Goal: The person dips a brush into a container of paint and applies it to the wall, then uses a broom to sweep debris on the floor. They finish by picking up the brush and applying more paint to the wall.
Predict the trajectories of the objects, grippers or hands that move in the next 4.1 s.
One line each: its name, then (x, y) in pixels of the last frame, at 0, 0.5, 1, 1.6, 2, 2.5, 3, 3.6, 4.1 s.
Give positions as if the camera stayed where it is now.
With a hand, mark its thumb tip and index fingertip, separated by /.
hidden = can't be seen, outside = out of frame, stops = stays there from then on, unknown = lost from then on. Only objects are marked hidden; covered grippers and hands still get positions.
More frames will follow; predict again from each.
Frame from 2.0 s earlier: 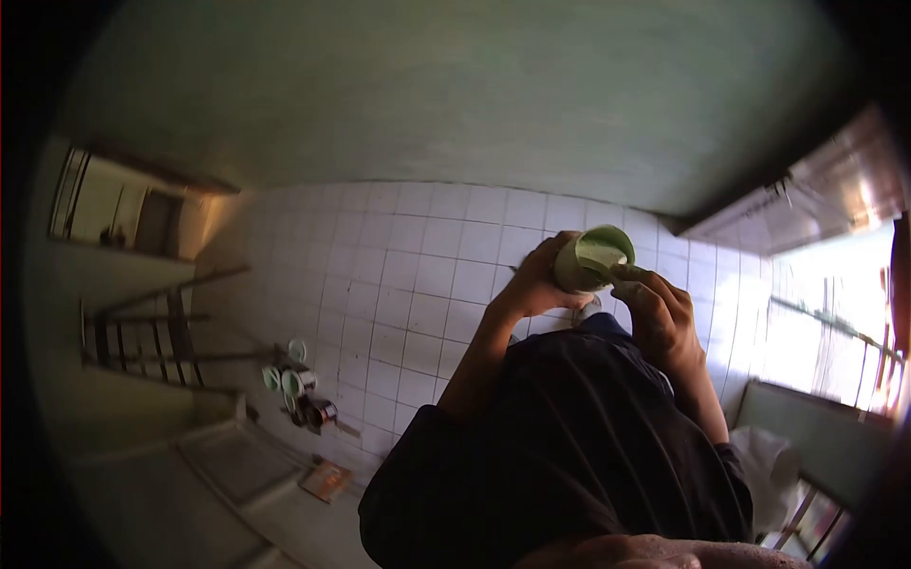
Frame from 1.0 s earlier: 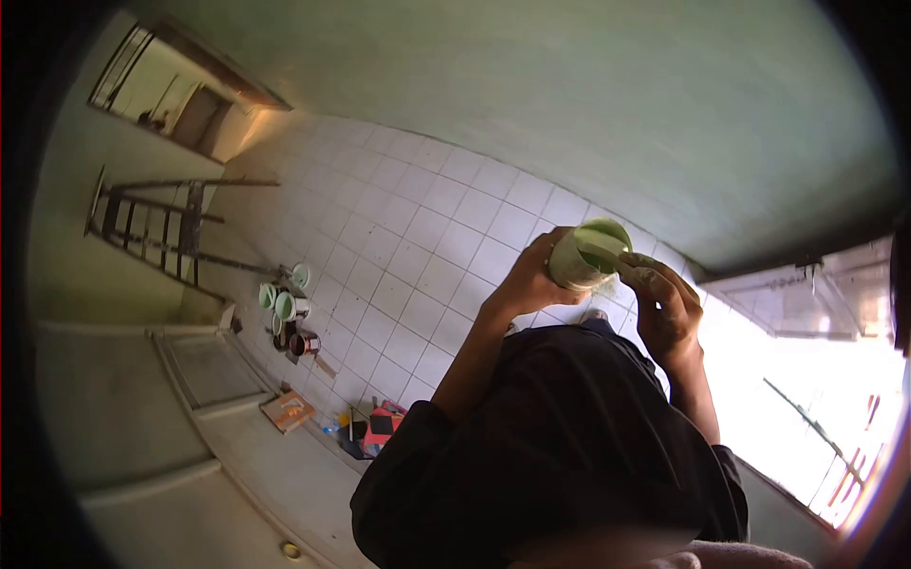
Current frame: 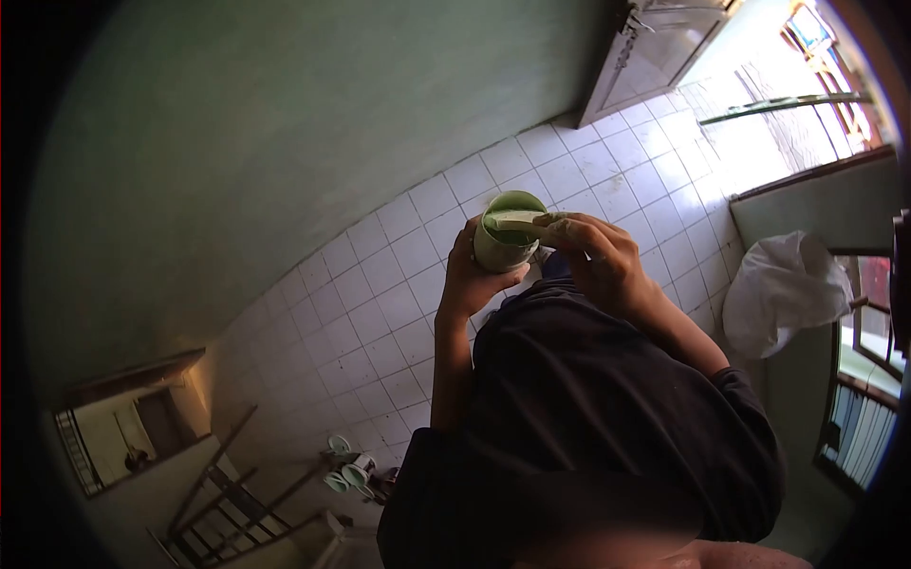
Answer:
small paint container: (508, 233) (515, 226) (519, 219) (527, 215) (523, 213) (519, 211) (517, 203) (548, 137) (531, 170)
paintbrush: (530, 223) (543, 205) (572, 182) (587, 176) (592, 174) (579, 168) (580, 185) (587, 94) (558, 104)
left hand: (525, 269)/(497, 220) (531, 267)/(507, 215) (531, 258)/(506, 205) (533, 249)/(515, 200) (530, 249)/(508, 200) (541, 248)/(513, 197) (537, 238)/(512, 193) (568, 151)/(551, 132) (548, 173)/(531, 163)
right hand: (554, 243)/(553, 227) (563, 227)/(565, 213) (624, 163)/(638, 138) (642, 173)/(667, 145) (651, 172)/(677, 144) (644, 165)/(649, 149) (618, 219)/(601, 196) (604, 102)/(597, 105) (559, 111)/(558, 111)

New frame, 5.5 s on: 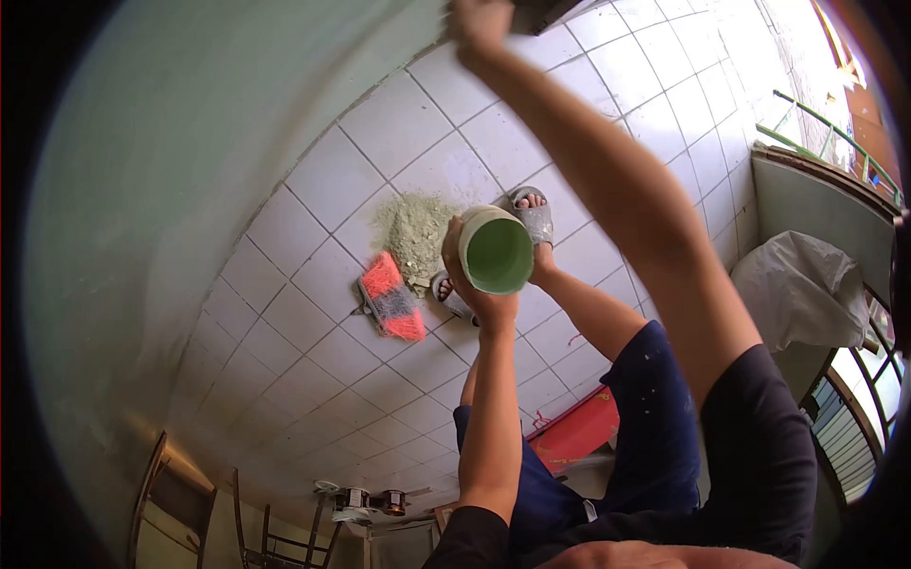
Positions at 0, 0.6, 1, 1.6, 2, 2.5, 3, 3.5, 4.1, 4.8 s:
small paint container: (492, 250) (504, 256) (498, 251) (499, 241) (499, 242) (493, 235) (487, 234) (486, 228) (407, 282) (400, 301)
paintbrush: hidden hidden hidden hidden (308, 49) (396, 35) hidden hidden (355, 83) (417, 53)
left hand: (518, 242)/(459, 220) (525, 250)/(472, 227) (521, 245)/(466, 222) (519, 237)/(467, 211) (513, 237)/(467, 213) (514, 230)/(462, 211) (507, 226)/(451, 209) (504, 221)/(453, 201) (437, 253)/(390, 257) (429, 274)/(380, 283)
right hand: outside/(442, 1) outside outside outside (345, 77)/(335, 62) (397, 63)/(392, 61) (455, 16)/(461, 20) (456, 37)/(444, 24) (353, 86)/(357, 90) (421, 44)/(423, 28)

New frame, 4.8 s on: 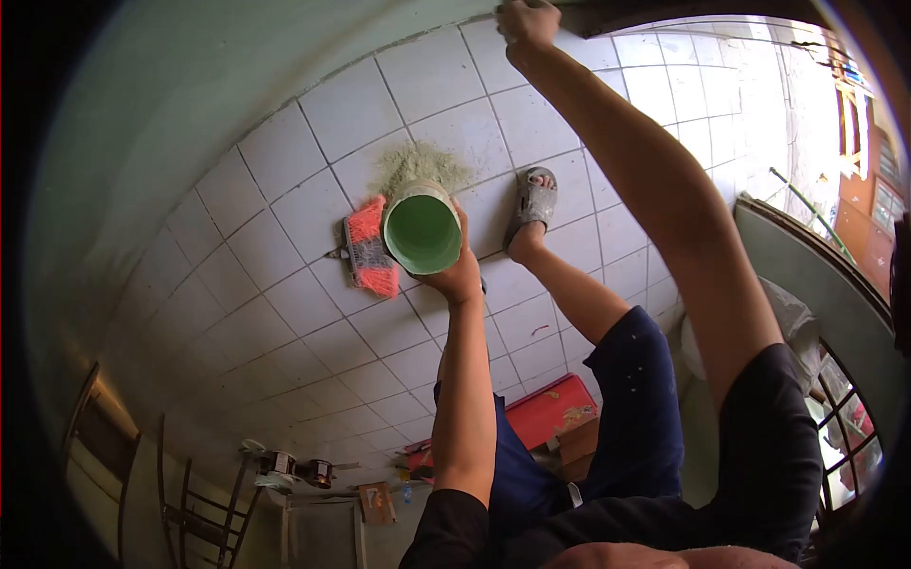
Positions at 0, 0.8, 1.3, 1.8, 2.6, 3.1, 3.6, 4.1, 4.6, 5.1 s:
small paint container: (423, 229) (393, 380) (465, 517) outside outside outside outside (165, 559) (140, 537) (122, 520)
paintbrush: (504, 9) (409, 9) outside outside outside outside hidden outside (136, 550) (119, 535)
left hand: (460, 209)/(406, 206) (417, 354)/(359, 365) (487, 505)/(429, 520) outside outside outside outside (160, 556)/(164, 558) (136, 534)/(142, 539) (118, 517)/(127, 523)
right hand: (513, 2)/outside (393, 3)/(388, 2) outside outside outside outside unknown

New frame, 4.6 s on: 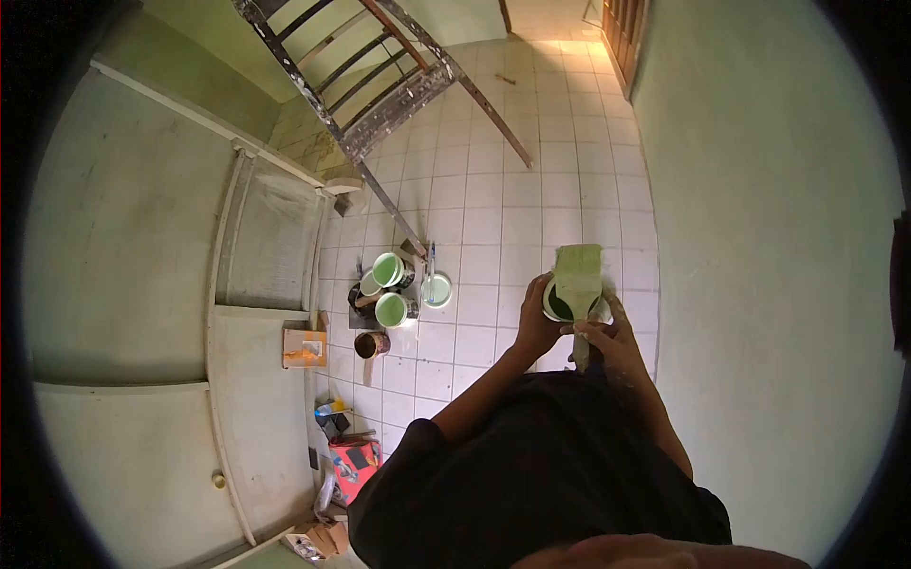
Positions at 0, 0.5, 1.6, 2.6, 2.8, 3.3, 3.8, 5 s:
small paint container: (567, 302) (586, 166) (532, 34) outside outside outside outside outside
paintbrush: (578, 287) (594, 128) (533, 9) outside outside outside outside outside
left hand: (578, 316)/(556, 275) (602, 177)/(569, 150) (543, 38)/(526, 26) outside outside outside outside outside
right hand: (581, 324)/(598, 287) (609, 141)/(608, 137) (535, 8)/(547, 16) outside outside outside outside outside

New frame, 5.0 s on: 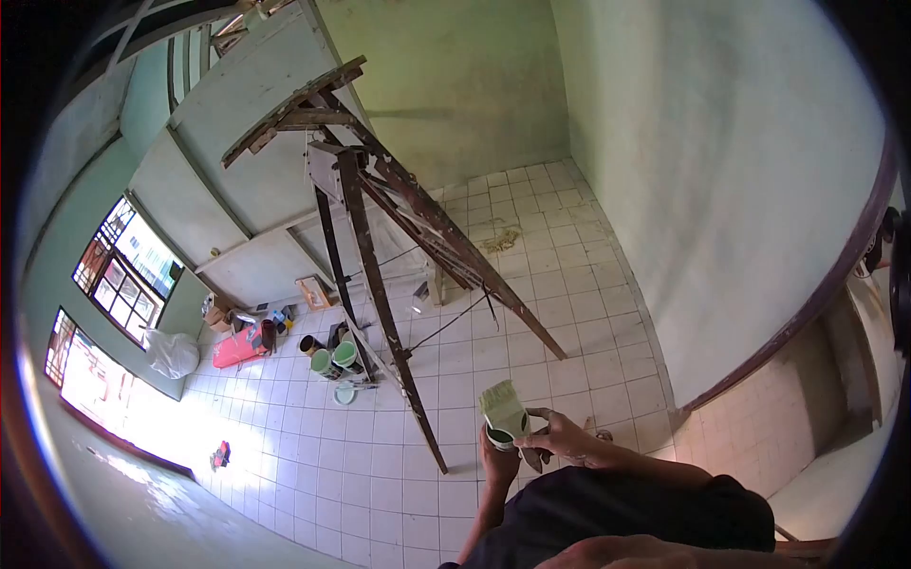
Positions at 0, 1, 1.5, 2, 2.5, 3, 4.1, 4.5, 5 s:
small paint container: (503, 434) (470, 458) (476, 460) (471, 505) (440, 559) outside (273, 520) (239, 515) (217, 494)
paintbrush: (508, 415) (461, 438) (461, 443) (451, 496) (414, 560) outside (250, 507) (209, 501) (199, 459)
left hand: (519, 439)/(495, 420) (485, 453)/(458, 448) (491, 451)/(462, 454) (483, 489)/(457, 501) (450, 547)/(420, 559) (431, 560)/(403, 568) (280, 511)/(272, 514) (247, 512)/(232, 511) (223, 490)/(215, 493)
right hand: (517, 442)/(523, 415) (482, 460)/(494, 423) (486, 453)/(485, 423) (478, 504)/(467, 468) outside/(426, 533) outside/(399, 542) (260, 516)/(256, 492) (216, 504)/(213, 490) (202, 458)/(205, 451)

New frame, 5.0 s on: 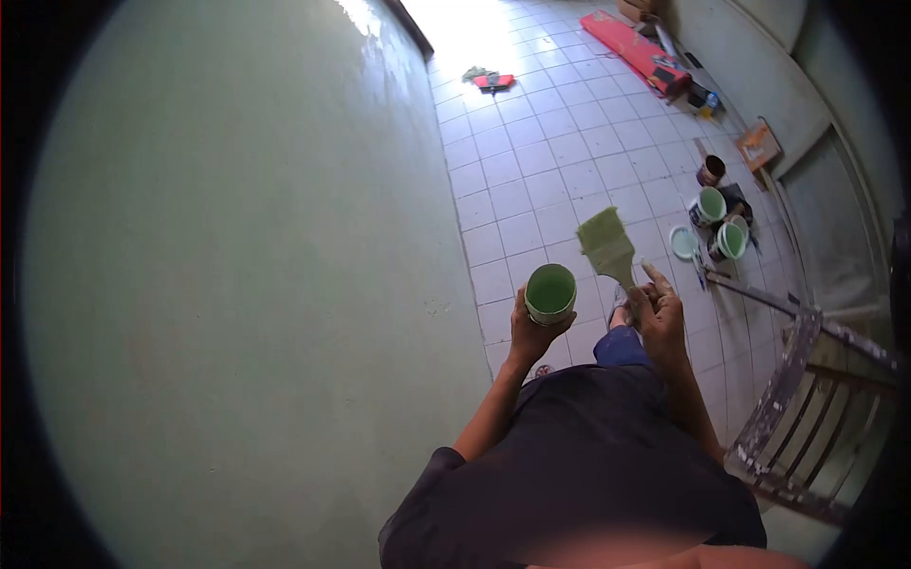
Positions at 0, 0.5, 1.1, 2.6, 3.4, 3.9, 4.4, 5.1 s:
small paint container: (549, 294) (579, 173) (550, 103) (549, 8) (534, 2) (562, 17) (561, 14) (556, 26)
paintbrush: (612, 253) (643, 118) (613, 52) outside outside outside outside (550, 3)
left hand: (572, 315)/(544, 284) (613, 186)/(576, 168) (575, 109)/(543, 98) (569, 9)/(552, 6) (550, 3)/(528, 2) (577, 15)/(557, 17) (572, 11)/(553, 15) (567, 22)/(546, 27)
right hand: (636, 288)/(639, 263) (673, 134)/(664, 133) (634, 53)/(635, 54) outside outside outside outside outside

